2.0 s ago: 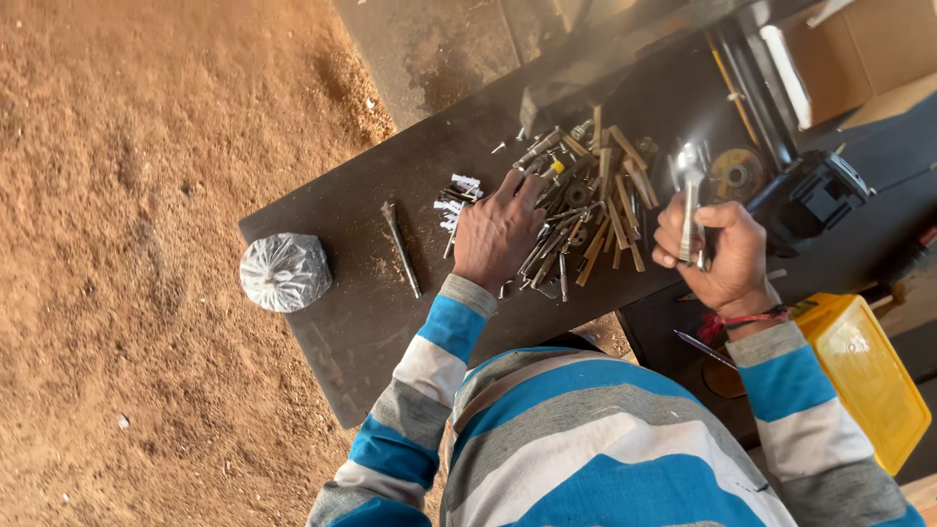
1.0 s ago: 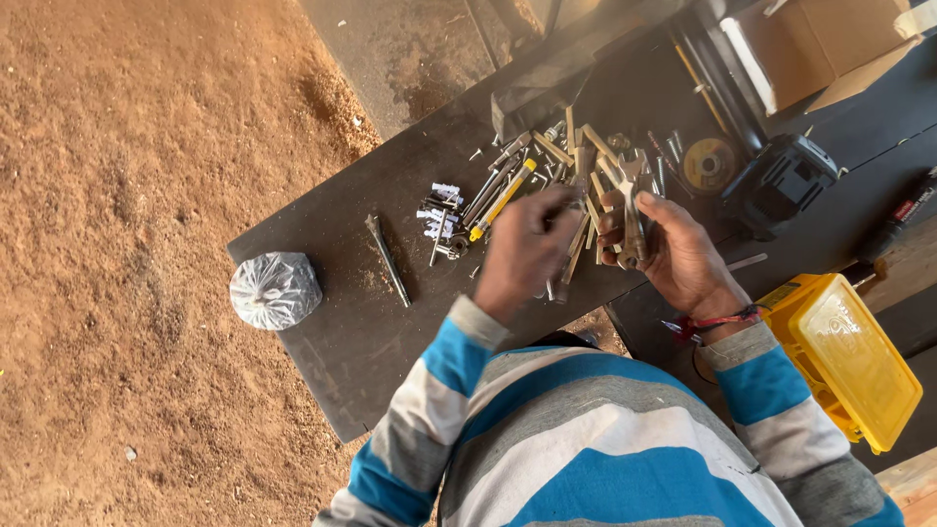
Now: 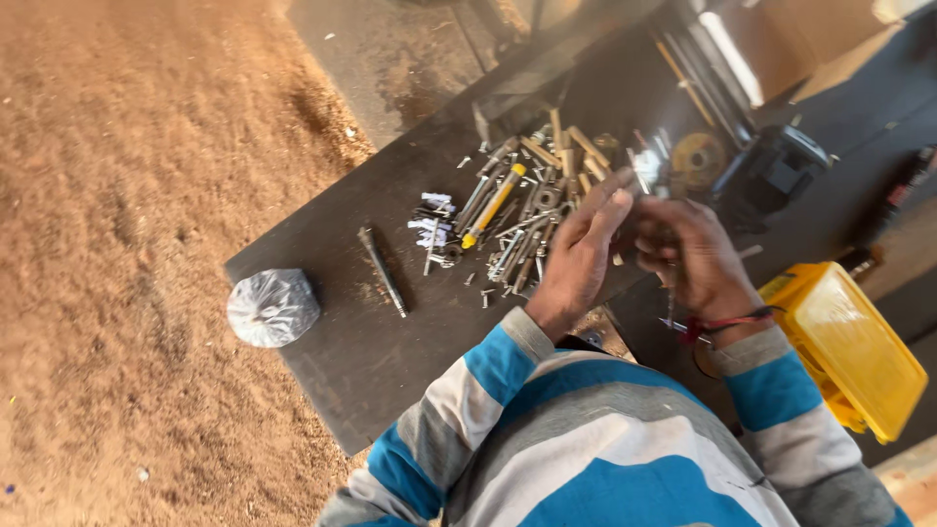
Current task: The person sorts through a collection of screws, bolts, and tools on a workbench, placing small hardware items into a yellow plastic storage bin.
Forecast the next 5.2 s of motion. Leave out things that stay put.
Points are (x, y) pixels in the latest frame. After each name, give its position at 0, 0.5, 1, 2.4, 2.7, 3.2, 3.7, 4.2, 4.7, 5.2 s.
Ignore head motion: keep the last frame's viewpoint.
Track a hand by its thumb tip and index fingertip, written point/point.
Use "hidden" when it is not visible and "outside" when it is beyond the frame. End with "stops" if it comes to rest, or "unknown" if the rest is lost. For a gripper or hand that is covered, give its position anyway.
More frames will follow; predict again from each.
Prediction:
bunch of wrenches and metal bits: (651, 198) (694, 207) (660, 207) (649, 211) (650, 209) (650, 214) (645, 231) (654, 252) (667, 225) (658, 219)
silver open-ended wrench: hidden hidden hidden hidden hidden hidden (643, 209) (624, 187) (475, 213) (435, 253)
left hand: (621, 200)/(631, 174) (487, 201)/(476, 173) (484, 185)/(478, 171) (490, 185)/(476, 170) (490, 180)/(486, 157) (494, 174)/(488, 159) (632, 178)/(632, 165) (600, 140)/(597, 124) (451, 160)/(454, 155) (412, 190)/(415, 193)
right hand: (651, 206)/(648, 212) (702, 175)/(697, 219) (656, 182)/(646, 199) (674, 177)/(608, 184) (652, 192)/(620, 184) (658, 210)/(622, 185) (651, 223)/(618, 216) (665, 206)/(611, 218) (656, 204)/(632, 218) (614, 223)/(622, 231)

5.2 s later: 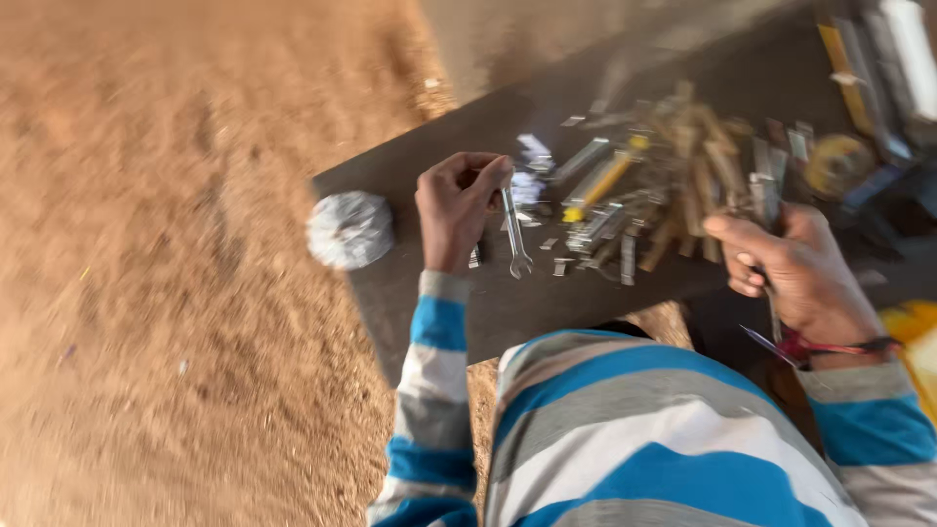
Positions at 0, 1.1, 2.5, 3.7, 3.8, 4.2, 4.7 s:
yellow plastic lidded box: (915, 348) outside (866, 334) (894, 347) (894, 347) (894, 347) (923, 347)
bunch of wrenches and metal bits: (766, 227) outside outside hidden hidden outside outside
silver open-ended wrench: (512, 227) (868, 354) hidden (495, 200) (508, 208) (457, 219) (457, 219)
left hand: (502, 159)/(502, 162) outside (854, 358)/(896, 344) (513, 216)/(502, 192) (518, 219)/(504, 190) (750, 315)/(795, 259) outside
right hand: (713, 223)/(718, 234) outside outside unknown

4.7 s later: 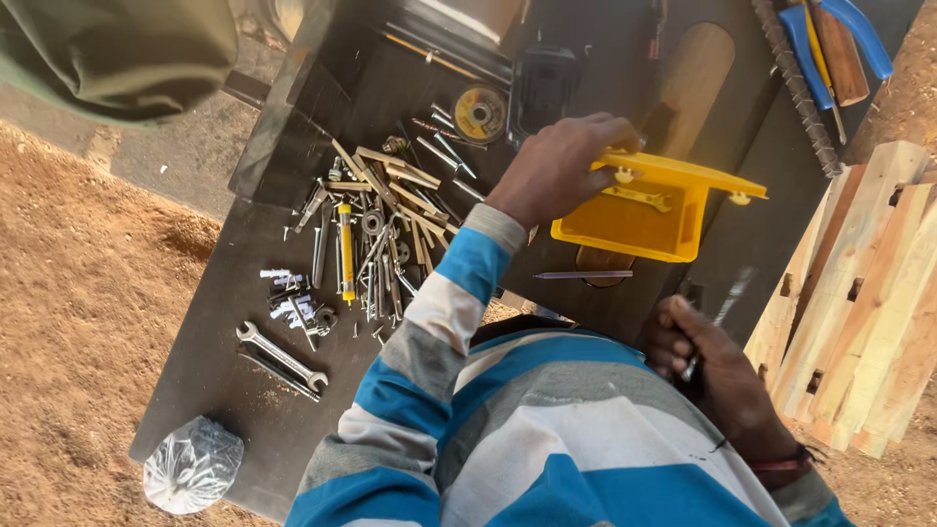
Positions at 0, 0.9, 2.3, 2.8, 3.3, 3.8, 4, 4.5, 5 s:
yellow plastic lidded box: (647, 203) (678, 193) (706, 186) (707, 156) (698, 139) (703, 148) (707, 155) (709, 159) (691, 153)
bunch of wrenches and metal bits: (700, 340) (637, 227) (673, 195) stops
left hand: (619, 172)/(629, 144) (648, 150)/(653, 130) (655, 166)/(638, 96) (645, 97)/(646, 112) (622, 90)/(632, 95) (667, 96)/(655, 81) (671, 99)/(655, 90) (669, 106)/(657, 97) (652, 131)/(640, 86)
right hand: (687, 291)/(680, 313) (637, 237)/(628, 219) (705, 224)/(726, 229) (738, 211)/(759, 204) (764, 171)/(776, 185) (723, 207)/(719, 190) (715, 214)/(708, 200) (714, 173)/(724, 166) (702, 164)/(711, 152)

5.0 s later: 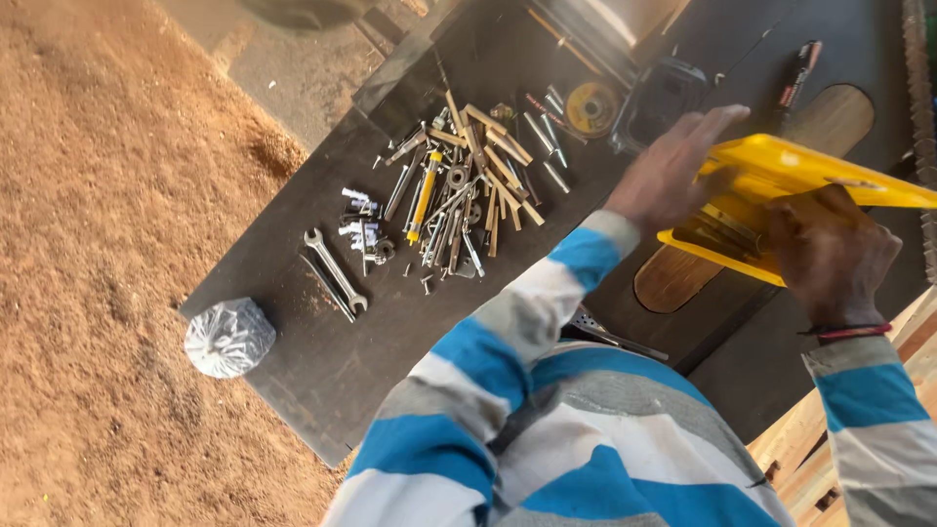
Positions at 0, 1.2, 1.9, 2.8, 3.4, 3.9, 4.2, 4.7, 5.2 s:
thin pale purple pen: (627, 346) hidden (692, 304) (627, 201) (613, 194) (599, 187) stops
pinkish-brown pencil: hidden (642, 192) (623, 191) (571, 231) stops
bunch of drill bits with a small wrench: hidden hidden hidden hidden hidden hidden hidden (402, 219) (342, 230)
left hand: (734, 167)/(737, 119) (636, 229)/(620, 206) (608, 220)/(613, 180) (522, 192)/(516, 173) (446, 217)/(429, 190) (443, 208)/(435, 174) (412, 185)/(408, 162) (381, 179)/(409, 171) (330, 209)/(341, 193)
right hand: (769, 216)/(782, 207) (682, 375)/(653, 340) (703, 328)/(692, 307) (607, 233)/(610, 222) (489, 142)/(495, 120) (459, 183)/(453, 160) (468, 180)/(467, 166) (420, 170)/(414, 163) (445, 215)/(436, 200)

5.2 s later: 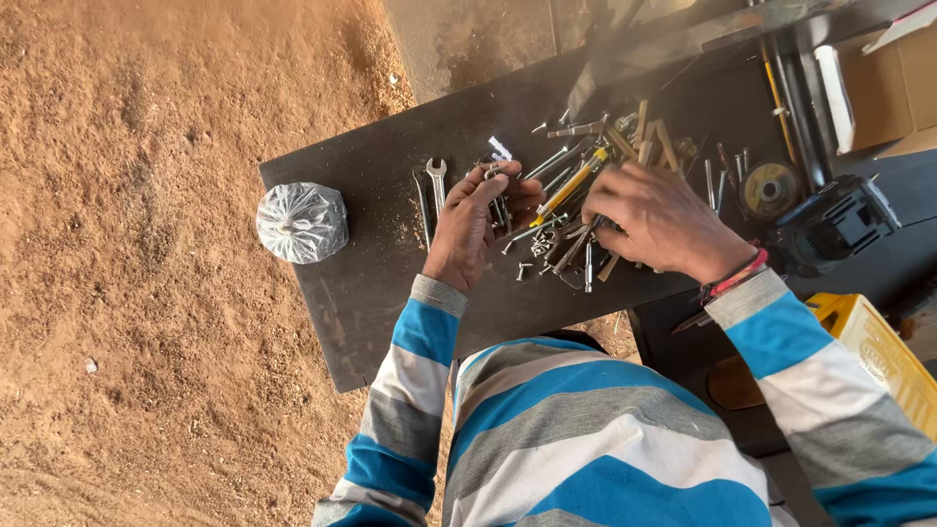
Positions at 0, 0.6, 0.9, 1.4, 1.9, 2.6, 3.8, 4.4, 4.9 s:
bunch of drill bits with a small wrench: (498, 202) (520, 198) (515, 201) (537, 186) (486, 197) (550, 196) (518, 182) (490, 194) (494, 204)
left hand: (500, 177)/(516, 167) (516, 174)/(533, 161) (504, 171)/(528, 165) (517, 164)/(551, 161) (481, 175)/(493, 162) (521, 160)/(554, 163) (489, 153)/(521, 150) (478, 155)/(488, 162) (487, 165)/(505, 166)
right hand: (597, 237)/(593, 219) (618, 184)/(624, 174) (594, 215)/(605, 206) (561, 195)/(562, 183) (565, 231)/(570, 214) (584, 165)/(581, 154) (570, 172)/(570, 159) (587, 221)/(574, 203) (587, 198)/(587, 186)

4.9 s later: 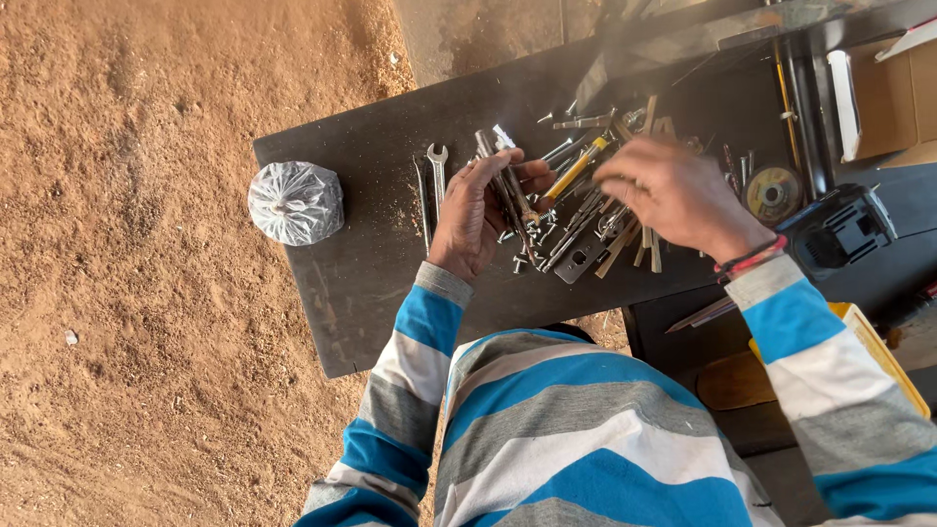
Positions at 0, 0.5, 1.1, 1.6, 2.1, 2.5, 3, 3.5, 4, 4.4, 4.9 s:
bunch of drill bits with a small wrench: (507, 193) (546, 199) (557, 208) (556, 211) (419, 230) (364, 263) (404, 254) (434, 244) (441, 237) (450, 233) (438, 239)
short steel bit: hidden (584, 169) (589, 181) (588, 186) (490, 211) (376, 212) stops
left hand: (503, 152)/(520, 154) (552, 172)/(563, 157) (571, 173)/(583, 169) (567, 175)/(579, 177) (392, 204)/(425, 188) (329, 242)/(378, 207) (370, 253)/(435, 190) (395, 226)/(468, 179) (418, 205)/(465, 174) (428, 195)/(470, 170) (414, 202)/(455, 170)
right hand: (601, 193)/(601, 181) (600, 181)/(588, 176) (603, 192)/(585, 185) (599, 195)/(584, 195) (492, 222)/(497, 231) (409, 202)/(417, 202) (519, 184)/(518, 179) (556, 184)/(556, 177) (605, 212)/(599, 196) (610, 217)/(597, 197) (619, 182)/(613, 174)

